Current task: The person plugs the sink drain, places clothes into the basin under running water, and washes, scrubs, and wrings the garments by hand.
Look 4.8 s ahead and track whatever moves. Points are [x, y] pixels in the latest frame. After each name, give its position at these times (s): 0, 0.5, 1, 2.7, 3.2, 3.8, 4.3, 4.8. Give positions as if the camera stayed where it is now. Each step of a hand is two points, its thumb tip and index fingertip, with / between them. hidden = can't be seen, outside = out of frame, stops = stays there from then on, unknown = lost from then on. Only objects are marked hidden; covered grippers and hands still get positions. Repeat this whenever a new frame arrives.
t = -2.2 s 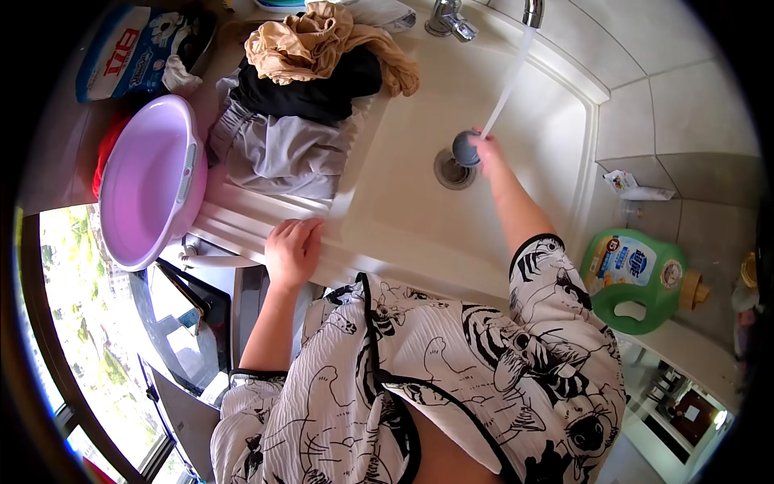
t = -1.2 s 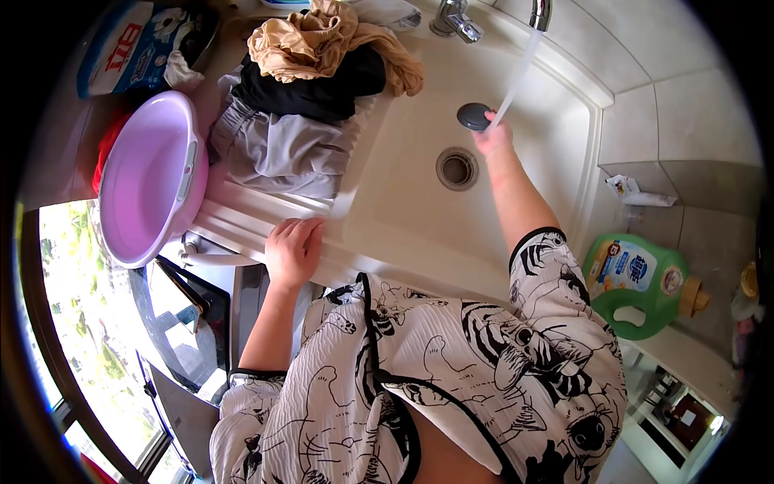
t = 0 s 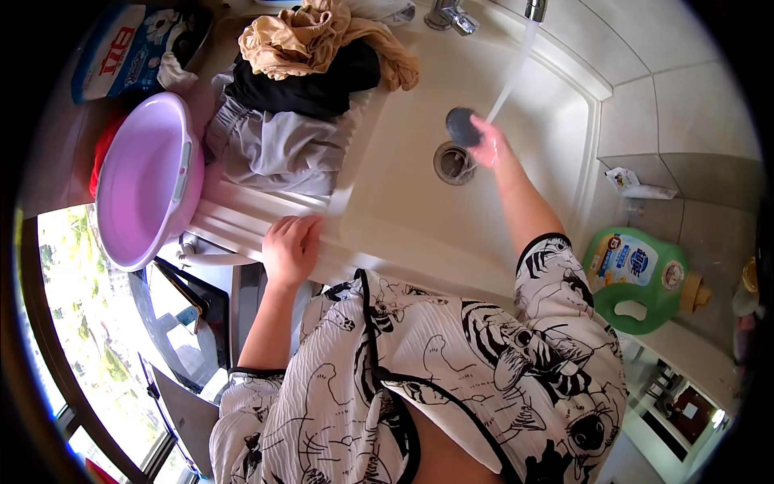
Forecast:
round drain plug: [462, 126] [486, 163] [479, 126] [467, 169] [455, 159] [454, 155] [455, 159] [441, 165]
right hand: [472, 116]/[466, 113] [482, 150]/[480, 143] [483, 119]/[474, 116] [464, 161]/[466, 152] [445, 186]/[439, 164] [432, 173]/[444, 150] [434, 190]/[446, 164] [384, 106]/[395, 80]

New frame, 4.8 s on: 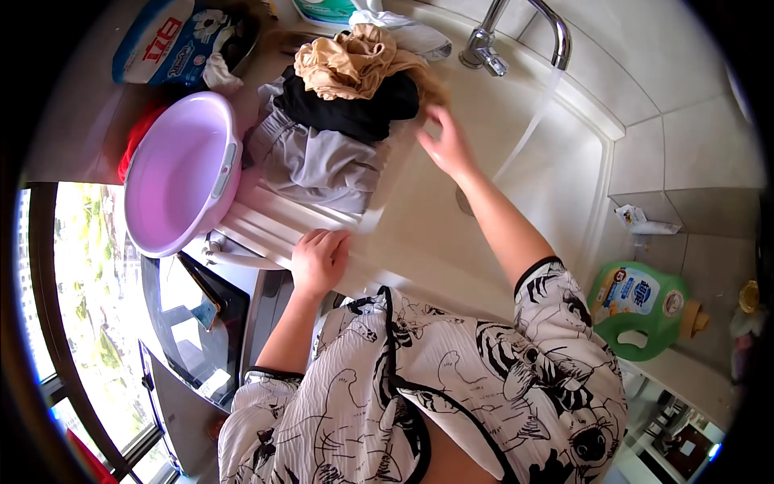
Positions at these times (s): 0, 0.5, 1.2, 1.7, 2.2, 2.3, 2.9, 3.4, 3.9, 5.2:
bunch of beige and black clothes: [354, 82] [349, 83] [375, 104] [489, 248] [533, 243] stops
grey shorts: [314, 162] [314, 162] [314, 162] [314, 162] [314, 162] [319, 158] [469, 250] [463, 246] stops
white garment: [409, 34] [409, 34] [409, 34] [409, 34] [409, 34] [409, 34] [409, 34] [409, 34] [424, 83] [496, 184]
dark grey rag: hidden hidden [251, 146] [251, 146] [251, 146] [251, 146] [251, 146] [251, 146] [251, 146] [285, 124]
left hand: [343, 238]/[344, 234] [346, 241]/[346, 235] [343, 240]/[344, 235] [345, 238]/[346, 234] [344, 242]/[345, 235] [342, 243]/[345, 235] [348, 240]/[349, 236] [348, 240]/[348, 237] [348, 240]/[351, 235] [297, 126]/[289, 108]
right hand: [418, 136]/[429, 113] [353, 116]/[369, 46] [407, 147]/[414, 104] [508, 259]/[507, 233] [349, 176]/[364, 114] [333, 179]/[343, 120] [491, 250]/[482, 219] [405, 77]/[448, 38] [441, 115]/[461, 74] [473, 203]/[485, 187]

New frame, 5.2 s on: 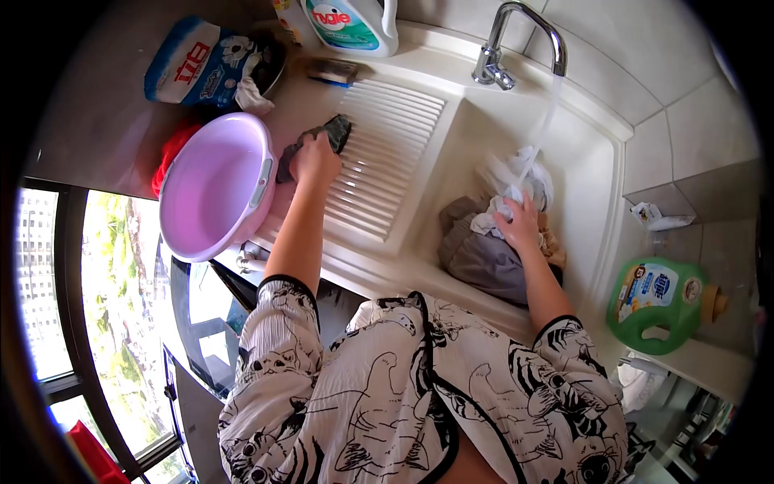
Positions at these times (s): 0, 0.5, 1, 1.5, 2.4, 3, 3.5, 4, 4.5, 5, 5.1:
white garment: [515, 191] [519, 195] [516, 187] [506, 192] [519, 184] [523, 187] [521, 182] [521, 184] [508, 184] [514, 208] [514, 208]
dark grey rag: [317, 143] [330, 98] [321, 111] stops
left hand: [328, 144]/[320, 128] [346, 109]/[334, 82] [397, 250]/[395, 221] [395, 256]/[398, 234] [393, 252]/[398, 239] [393, 253]/[398, 244] [394, 254]/[398, 244] [392, 253]/[397, 244] [406, 252]/[411, 244] [535, 170]/[534, 167] [544, 167]/[541, 164]
right hand: [496, 213]/[506, 197] [499, 213]/[509, 198] [498, 204]/[498, 191] [502, 197]/[512, 181] [538, 188]/[543, 185] [557, 176]/[564, 177] [506, 206]/[510, 190] [513, 178]/[518, 180] [514, 156]/[518, 157] [536, 141]/[530, 137] [544, 146]/[540, 139]

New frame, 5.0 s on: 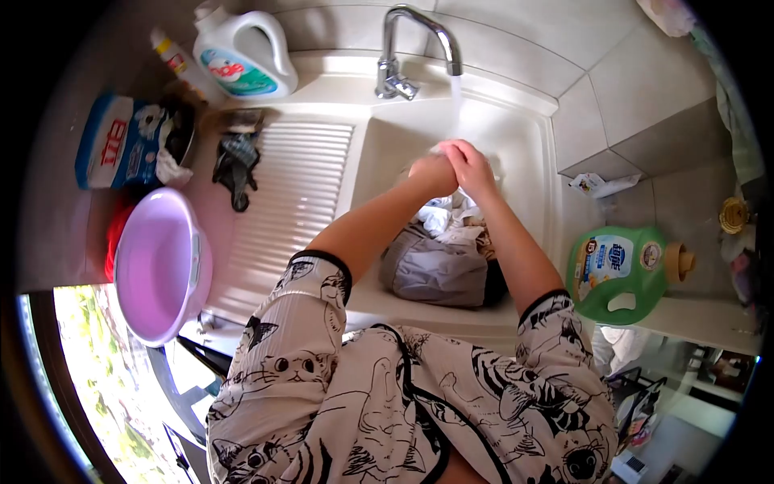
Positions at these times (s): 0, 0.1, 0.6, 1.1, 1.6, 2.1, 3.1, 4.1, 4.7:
white garment: [447, 215] [447, 215] [447, 215] [447, 215] [447, 215] [447, 215] [452, 186] [456, 161] [440, 193]
left hand: [455, 174]/[454, 171] [465, 167]/[462, 165] [472, 163]/[464, 159] [468, 140]/[472, 149] [434, 137]/[454, 137] [442, 157]/[449, 159] [426, 188]/[423, 178] [403, 108]/[406, 97] [404, 167]/[408, 174]
right hand: [446, 147]/[440, 144] [454, 152]/[449, 144] [437, 138]/[433, 141] [434, 141]/[428, 143] [451, 121]/[438, 123] [447, 163]/[440, 155] [426, 214]/[443, 182] [523, 166]/[533, 152] [507, 185]/[503, 175]

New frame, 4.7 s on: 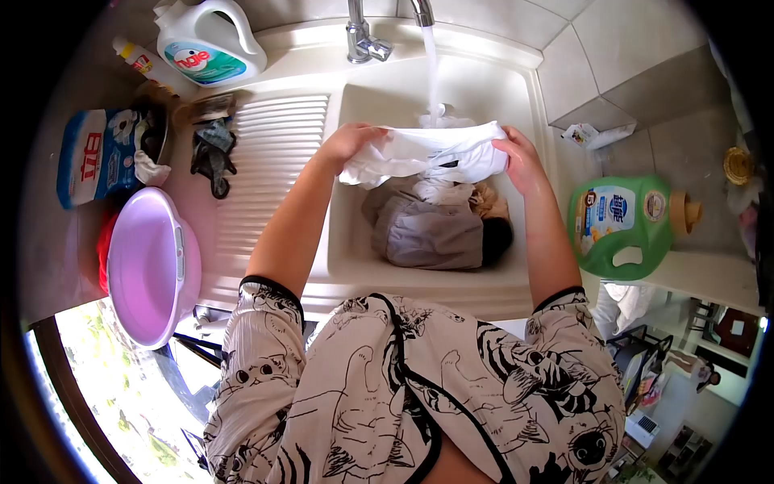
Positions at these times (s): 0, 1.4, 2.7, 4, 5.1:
white garment: [426, 152] [411, 153] [490, 142] [497, 135] [435, 124]
left hand: [383, 128]/[389, 136] [359, 117]/[374, 130] [440, 156]/[435, 145] [450, 129]/[441, 132] [412, 114]/[400, 116]
right hand: [496, 137]/[490, 128] [470, 142]/[474, 138] [463, 131]/[453, 124] [419, 129]/[407, 131] [445, 126]/[445, 128]

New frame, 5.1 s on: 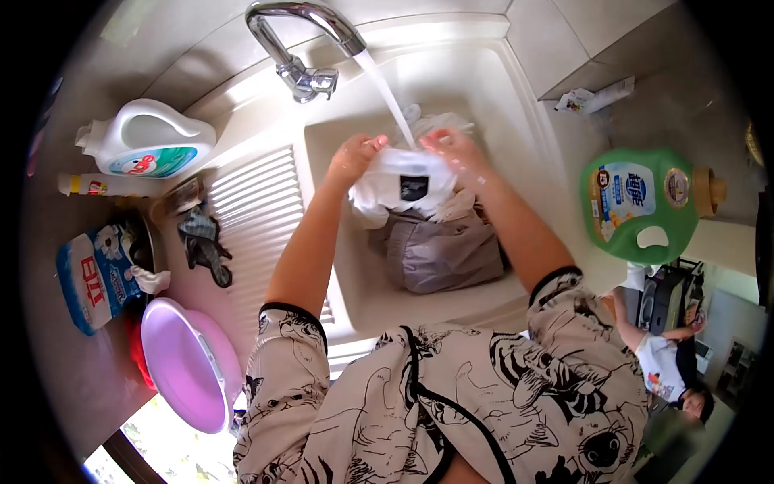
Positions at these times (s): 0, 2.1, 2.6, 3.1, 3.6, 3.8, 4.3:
white garment: [409, 181] [434, 161] [426, 162] [422, 166] [379, 167] [394, 146] [406, 142]
left hand: [384, 140]/[373, 142] [432, 134]/[420, 146] [430, 134]/[423, 139] [415, 131]/[408, 135] [379, 156]/[359, 124] [398, 144]/[378, 102] [381, 215]/[377, 185]
right hand: [424, 143]/[425, 142] [412, 143]/[398, 148] [416, 143]/[403, 151] [412, 143]/[400, 150] [439, 111]/[430, 115] [406, 141]/[374, 157] [443, 119]/[443, 120]

